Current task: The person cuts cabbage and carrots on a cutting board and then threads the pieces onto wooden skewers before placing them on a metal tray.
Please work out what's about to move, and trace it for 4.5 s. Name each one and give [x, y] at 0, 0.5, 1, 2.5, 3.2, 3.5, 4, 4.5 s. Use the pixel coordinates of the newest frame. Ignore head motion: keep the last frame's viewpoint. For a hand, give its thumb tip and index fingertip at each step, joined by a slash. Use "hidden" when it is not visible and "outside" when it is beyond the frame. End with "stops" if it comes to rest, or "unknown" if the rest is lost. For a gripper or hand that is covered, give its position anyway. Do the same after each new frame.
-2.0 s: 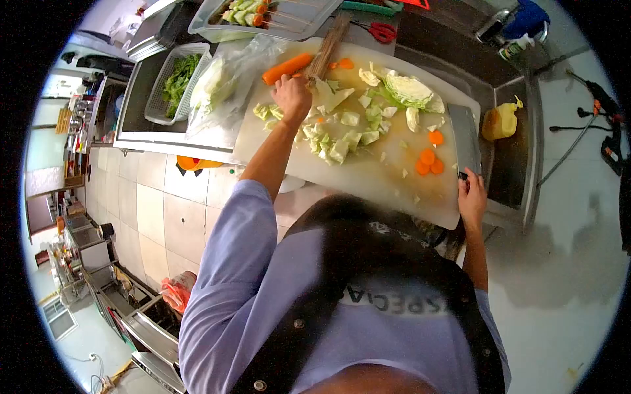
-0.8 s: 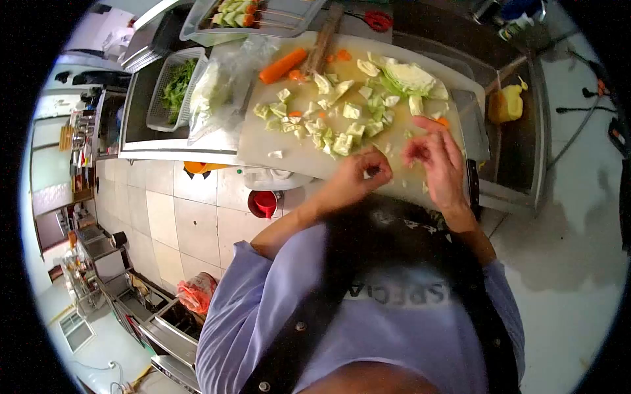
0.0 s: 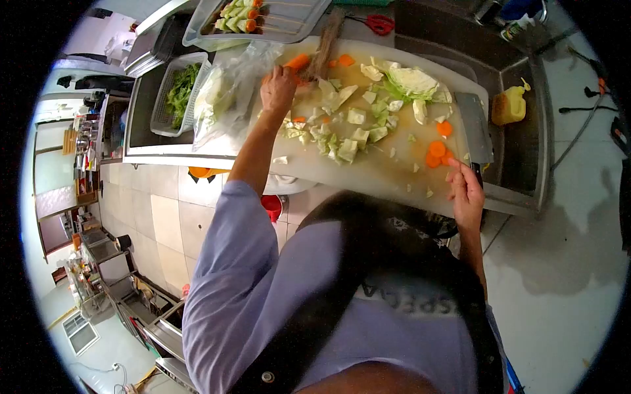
wooden skewer: [463, 165] [380, 135] [376, 136] [382, 168] [386, 170] [411, 149] [416, 146] [419, 144]
round carrot slice: [309, 95] [318, 109] [320, 110] [340, 131] [377, 159] [416, 156] [427, 166] [429, 164]
left hand: [292, 80]/[290, 75] [311, 114]/[316, 108] [313, 115]/[314, 112] [336, 138]/[331, 134] [368, 163]/[367, 158] [345, 155]/[343, 142] [347, 166]/[354, 146] [344, 156]/[352, 140]
right hand: [458, 172]/[457, 156] [417, 164]/[401, 140] [418, 161]/[400, 139] [402, 186]/[398, 192] [396, 182]/[392, 190] [419, 166]/[412, 173] [431, 172]/[424, 179] [433, 171]/[425, 177]

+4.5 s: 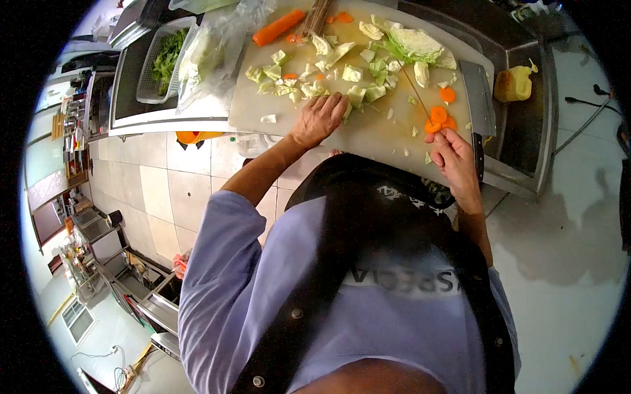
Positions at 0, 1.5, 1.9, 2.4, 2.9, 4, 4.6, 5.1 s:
wooden skewer: [422, 104] [395, 121] [395, 123] [391, 122] [400, 121] [391, 138] [389, 132] [392, 130]
round carrot slice: [433, 127] [414, 135] [414, 138] [407, 138] [420, 140] [410, 158] [402, 149] [402, 143]
cabbage chunk: hidden [332, 77] [330, 78] [339, 81] [353, 86] [350, 100] [385, 126] [392, 127]
left hand: [338, 115]/[348, 97] [331, 87]/[314, 66] [336, 91]/[308, 66] [343, 98]/[325, 68] [333, 80]/[336, 64] [332, 87]/[338, 75] [371, 112]/[378, 99] [378, 112]/[392, 107]
right hand: [436, 134]/[428, 141] [422, 143]/[427, 141] [422, 145]/[425, 143] [415, 143]/[413, 142] [423, 144]/[418, 149] [415, 163]/[412, 161] [407, 153]/[402, 154] [406, 143]/[402, 144]

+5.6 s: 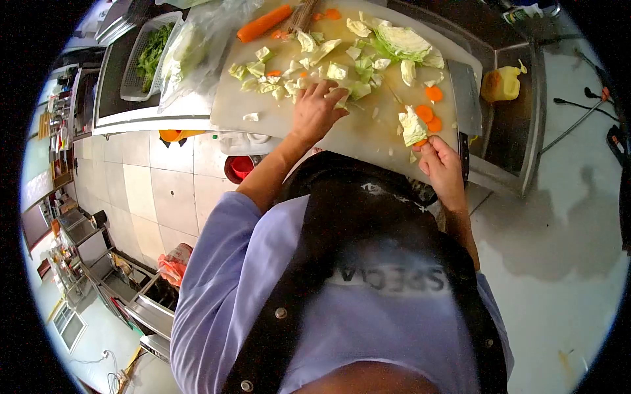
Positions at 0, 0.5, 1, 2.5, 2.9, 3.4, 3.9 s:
wooden skewer: [413, 126] [416, 124] [413, 124] [390, 128] [388, 127] [385, 125] [391, 120]
round carrot slice: [420, 144] [424, 142] [420, 141] [406, 146] [403, 143] [399, 142] [403, 134]
cabbage chunk: [412, 126] [416, 124] [413, 123] [392, 132] [389, 129] [386, 128] [393, 123]
cabbage chunk: [340, 98] [337, 95] [333, 91] [337, 82] [340, 84] [344, 88] [368, 98]
left hand: [343, 110]/[346, 92] [334, 107]/[343, 90] [333, 102]/[328, 83] [341, 99]/[328, 82] [344, 101]/[329, 81] [348, 108]/[337, 84] [353, 103]/[348, 77]
right hand: [422, 144]/[417, 150] [427, 142]/[419, 145] [423, 142]/[418, 148] [411, 148]/[412, 147] [409, 146]/[411, 145] [403, 143]/[404, 144] [405, 135]/[397, 145]

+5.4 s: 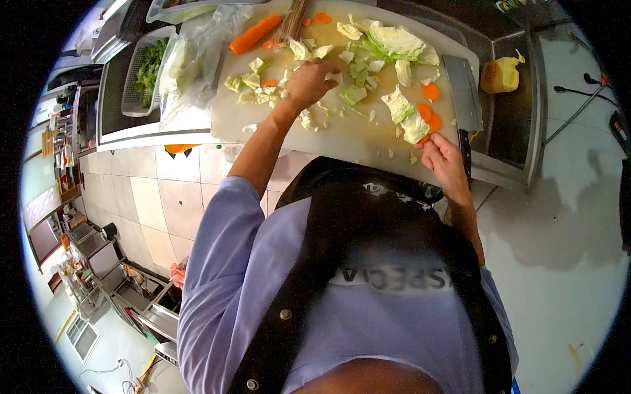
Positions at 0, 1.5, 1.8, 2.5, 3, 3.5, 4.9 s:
wooden skewer: [414, 126] [390, 72] [387, 84] [385, 122] [385, 122] [379, 132] [370, 152]
round carrot slice: [423, 141] [395, 83] [396, 101] [404, 138] [404, 139] [396, 146] [385, 164]
cabbage chunk: [415, 128] [389, 67] [388, 86] [392, 127] [392, 127] [384, 136] [372, 155]
cabbage chunk: [398, 105] [371, 38] [364, 60] [363, 108] [363, 106] [357, 113] [349, 137]
cabbage chunk: [333, 78] [367, 105] [343, 91] [317, 76] [322, 73] [323, 86] [326, 115]
left hand: [333, 85]/[337, 71] [365, 113]/[360, 100] [343, 96]/[339, 85] [320, 85]/[308, 74] [325, 89]/[310, 72] [326, 101]/[314, 85] [308, 94]/[326, 87]
right hand: [426, 142]/[418, 147] [376, 108]/[386, 89] [399, 105]/[392, 108] [410, 140]/[410, 144] [410, 141]/[411, 145] [399, 148]/[398, 153] [392, 172]/[387, 170]

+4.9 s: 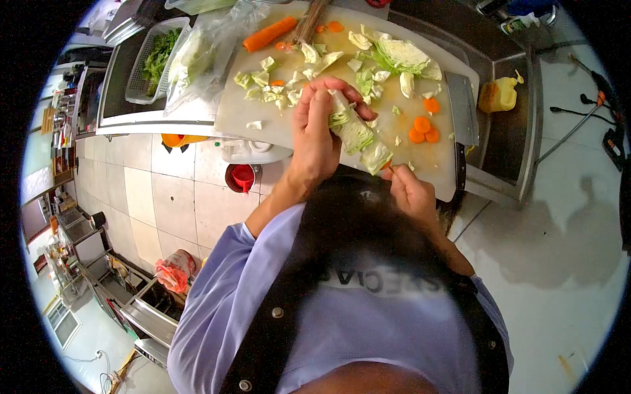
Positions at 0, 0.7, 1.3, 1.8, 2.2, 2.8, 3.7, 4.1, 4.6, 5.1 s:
wooden skewer: [373, 154] [371, 171] [388, 134] [367, 125] [374, 134] [367, 162] [426, 139] [483, 165] [440, 136] [405, 130]
round carrot slice: [386, 165] [391, 156] [395, 147] [391, 156] [388, 162] [382, 173] [432, 152] [475, 174] [436, 151] [397, 132]
cabbage chunk: [375, 157] [377, 174] [388, 132] [366, 119] [371, 130] [372, 158] [427, 138] [477, 161] [422, 128] [392, 118]
cabbage chunk: [356, 135] [361, 156] [374, 104] [352, 100] [346, 99] [349, 134] [417, 113] [477, 137] [414, 104] [387, 101]
cabbage chunk: [339, 110] [344, 127] [360, 67] [340, 69] [326, 65] [336, 106] [410, 86] [480, 114] [412, 85] [385, 84]
left hand: [324, 88]/[341, 84] [335, 117]/[350, 106] [382, 130]/[375, 88] [369, 114]/[383, 106] [378, 127]/[395, 120] [319, 92]/[336, 84] [286, 69]/[284, 62] [410, 131]/[414, 123] [434, 143]/[436, 144] [374, 128]/[374, 127]
right hand: [393, 174]/[388, 172] [388, 186]/[384, 183] [393, 149]/[382, 150] [386, 159]/[379, 154] [388, 157]/[384, 148] [386, 173]/[382, 169] [434, 154]/[425, 155] [474, 177]/[464, 176] [428, 152]/[426, 148] [397, 141]/[406, 134]

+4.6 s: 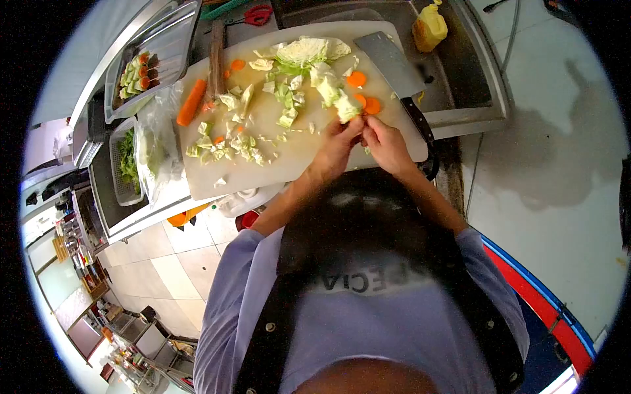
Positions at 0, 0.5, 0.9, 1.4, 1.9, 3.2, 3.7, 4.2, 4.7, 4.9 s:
wooden skewer: [349, 110] [317, 124] [321, 121] [338, 128] stops
round carrot slice: [369, 122] [327, 126] [330, 123] hidden hidden [329, 120] stops
cabbage chunk: [347, 108] [319, 116] [323, 111] hidden hidden [325, 110] stops
cabbage chunk: [331, 91] [309, 102] [313, 96] stops
cabbage chunk: [321, 75] [300, 89] stops
cleaver with black handle: [392, 67] [392, 67] [392, 67] [392, 67] [402, 66] [396, 138] [401, 129] [411, 130] [410, 137] [408, 140]
round carrot slice: [359, 100] [359, 100] [359, 100] [359, 100] [360, 100] [375, 133] [377, 130] [383, 128] stops
left hand: [358, 117]/[367, 116] [304, 135]/[306, 134] [313, 138]/[315, 134] [343, 109]/[346, 100] [355, 109]/[358, 99] [370, 154]/[376, 140] [370, 146]/[376, 135] [382, 134]/[378, 113] [372, 129]/[378, 121] [363, 131]/[367, 122]
right hand: [363, 128]/[362, 125] [331, 134]/[338, 123] [338, 140]/[337, 133] [398, 108]/[405, 87] [419, 104]/[429, 85] [442, 169]/[437, 154] [443, 161]/[440, 148] [446, 175]/[448, 164] [442, 185]/[443, 174] [441, 189]/[443, 177]

